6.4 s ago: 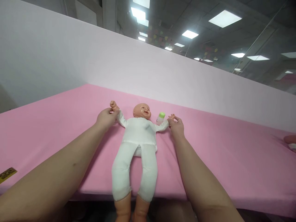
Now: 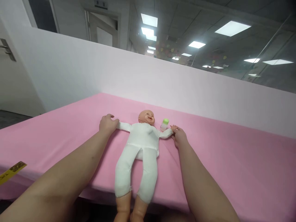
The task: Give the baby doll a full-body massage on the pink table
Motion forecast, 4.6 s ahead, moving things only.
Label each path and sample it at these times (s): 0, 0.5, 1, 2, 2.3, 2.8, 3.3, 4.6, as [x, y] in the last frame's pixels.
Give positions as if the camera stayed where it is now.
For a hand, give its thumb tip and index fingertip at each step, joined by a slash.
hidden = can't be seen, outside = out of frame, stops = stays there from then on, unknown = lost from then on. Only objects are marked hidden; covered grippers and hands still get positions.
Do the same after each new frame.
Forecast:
left hand: [117, 120]/[113, 117] [124, 139]/[122, 131] [122, 218]/[117, 182] unknown
right hand: [172, 129]/[173, 126] [169, 129]/[171, 125] [169, 128]/[169, 127] [143, 136]/[141, 131] [150, 132]/[147, 126] [171, 130]/[172, 130] [164, 125]/[166, 124] unknown

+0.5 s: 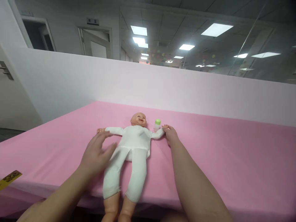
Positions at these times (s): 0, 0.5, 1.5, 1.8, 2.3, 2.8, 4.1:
left hand: [115, 142]/[113, 134] [115, 221]/[108, 183] unknown
right hand: [163, 129]/[165, 125] [162, 128]/[163, 127] [135, 138]/[134, 133] [143, 133]/[139, 128] [165, 130]/[167, 130] [157, 125]/[158, 125] unknown

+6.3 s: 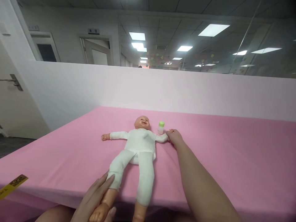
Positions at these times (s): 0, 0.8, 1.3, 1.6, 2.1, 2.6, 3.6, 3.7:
left hand: [110, 202]/[112, 177] [131, 144]/[130, 133] [121, 178]/[120, 155] [117, 199]/[117, 172] [121, 179]/[120, 155] [135, 144]/[132, 133] [115, 202]/[115, 176] [114, 196]/[114, 171]
right hand: [166, 132]/[169, 131] [144, 138]/[141, 137] [164, 125]/[167, 122] unknown

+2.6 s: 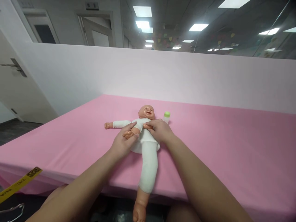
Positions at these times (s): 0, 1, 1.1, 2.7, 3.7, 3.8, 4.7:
left hand: [138, 134]/[135, 123] [117, 188]/[117, 164] [117, 184]/[116, 160] [115, 190]/[117, 165] [134, 133]/[132, 122] [134, 135]/[131, 123] [114, 189]/[115, 163]
right hand: [148, 127]/[147, 129] [173, 124]/[177, 123] [173, 121]/[177, 119] [173, 125]/[176, 123] [146, 127]/[143, 124] [147, 127]/[145, 124] [174, 125]/[179, 123]

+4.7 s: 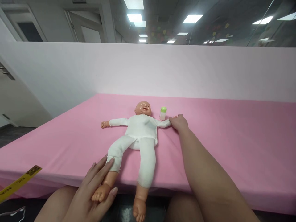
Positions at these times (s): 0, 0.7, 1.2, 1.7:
left hand: [114, 186]/[113, 161] [130, 133]/[126, 122] [124, 154]/[120, 135] [116, 185]/[116, 162]
right hand: [171, 120]/[176, 117] [143, 124]/[140, 124] [156, 116]/[156, 111] unknown

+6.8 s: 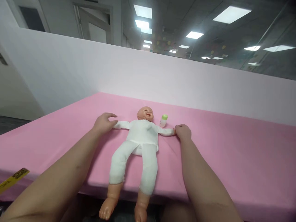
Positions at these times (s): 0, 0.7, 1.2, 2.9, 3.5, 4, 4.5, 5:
left hand: [116, 118]/[115, 114] [117, 124]/[113, 119] [123, 118]/[122, 118] [128, 114]/[127, 115] [140, 127]/[144, 118] [133, 118]/[132, 116] [130, 118]/[128, 117] [139, 125]/[143, 117]
right hand: [177, 127]/[178, 127] [141, 220]/[149, 181] [138, 204]/[143, 183] [153, 202]/[150, 186] [146, 147]/[148, 138] [152, 157]/[154, 150] [151, 198]/[151, 187] [155, 166]/[156, 157]

